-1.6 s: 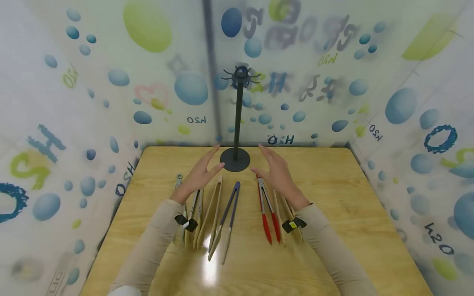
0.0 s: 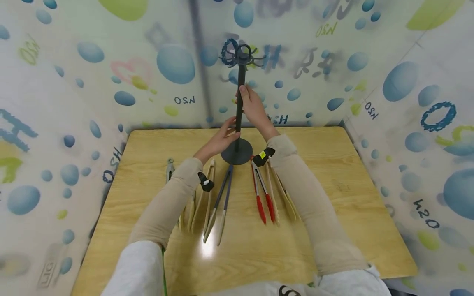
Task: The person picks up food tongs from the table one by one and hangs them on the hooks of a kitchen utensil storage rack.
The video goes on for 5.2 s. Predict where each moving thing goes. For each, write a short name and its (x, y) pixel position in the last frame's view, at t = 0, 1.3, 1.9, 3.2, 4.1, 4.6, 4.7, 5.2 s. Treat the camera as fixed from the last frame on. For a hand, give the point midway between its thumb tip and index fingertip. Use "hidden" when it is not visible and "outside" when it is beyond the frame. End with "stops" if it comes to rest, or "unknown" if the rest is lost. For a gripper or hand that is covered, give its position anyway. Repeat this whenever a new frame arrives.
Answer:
black utensil rack with hooks: (239, 113) (241, 132) (242, 137) (238, 141) stops
pale green and steel tongs: (170, 173) (170, 173) (170, 173) (174, 193) (173, 191) (173, 168) (175, 164) (187, 140)
left hand: (234, 123) (234, 150) (232, 155) (167, 175) (166, 172) (168, 146) (171, 139) (186, 112)
right hand: (235, 91) (237, 119) (237, 124) (237, 102) (235, 95) stops

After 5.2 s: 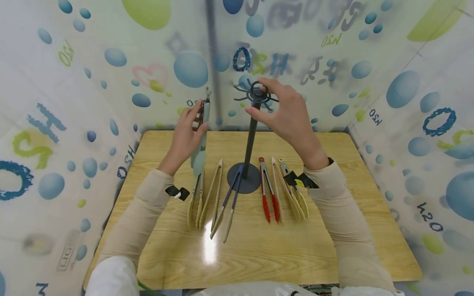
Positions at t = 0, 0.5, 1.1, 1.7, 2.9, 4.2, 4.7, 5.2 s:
pale green and steel tongs: (202, 136) (218, 124) (224, 124) (229, 126) (236, 129) stops
left hand: (200, 112) (217, 107) (223, 109) (227, 111) (232, 115) (220, 116) (207, 137) (199, 161)

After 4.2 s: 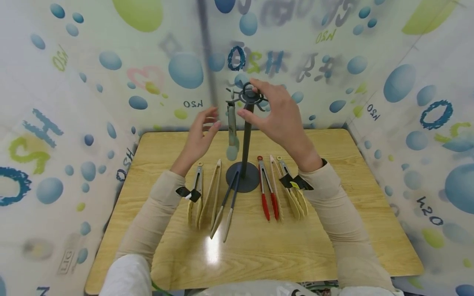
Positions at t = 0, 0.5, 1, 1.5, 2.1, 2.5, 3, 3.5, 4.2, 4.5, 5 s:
small beige and steel tongs: (196, 197) (196, 197) (196, 194) (195, 196) (196, 193) (192, 169) (196, 136) (208, 129) (218, 128) (221, 130) (223, 129)
left hand: (214, 116) (203, 137) (196, 162) (196, 171) (193, 170) (192, 147) (197, 117) (210, 114) (218, 115) stops

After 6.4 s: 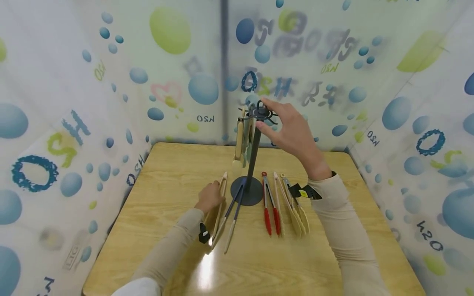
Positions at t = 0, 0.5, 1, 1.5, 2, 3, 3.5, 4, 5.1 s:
long cream tongs: (220, 206) (214, 177) (211, 144) (227, 144) (237, 147) (239, 145) stops
blue tongs with grey tips: (230, 215) (230, 215) (230, 215) (230, 215) (230, 215) (230, 215) (230, 215) (232, 213) (226, 206)
left hand: (217, 191) (209, 165) (208, 137) (226, 140) (234, 145) (233, 145) (215, 158) (230, 197) (222, 197)
right hand: (255, 113) (254, 113) (264, 107) (262, 110) (261, 111) (261, 112) (260, 113) (259, 118) (261, 118)

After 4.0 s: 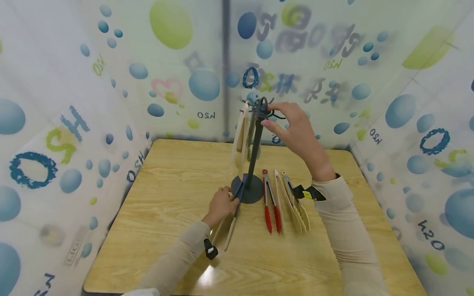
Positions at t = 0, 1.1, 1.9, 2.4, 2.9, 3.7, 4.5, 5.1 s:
blue tongs with grey tips: (233, 211) (226, 203) (212, 170) (211, 155) (229, 154) (239, 155) stops
left hand: (231, 195) (223, 194) (208, 166) (210, 155) (229, 155) (239, 155) stops

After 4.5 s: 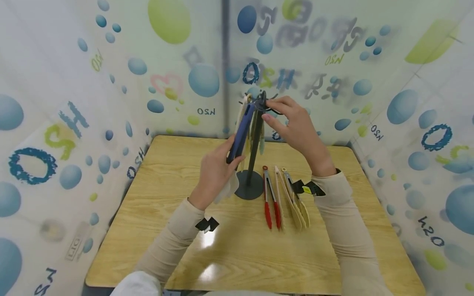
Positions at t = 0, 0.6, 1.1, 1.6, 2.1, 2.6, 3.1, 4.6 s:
blue tongs with grey tips: (237, 148) (240, 149) (242, 149) (243, 149) (244, 149) (244, 148) (244, 147) (252, 148)
left hand: (237, 146) (239, 149) (241, 149) (244, 148) (244, 148) (243, 151) (239, 150) (274, 114)
right hand: (261, 110) (259, 110) (259, 111) (259, 111) (260, 111) (260, 111) (260, 112) (280, 108)

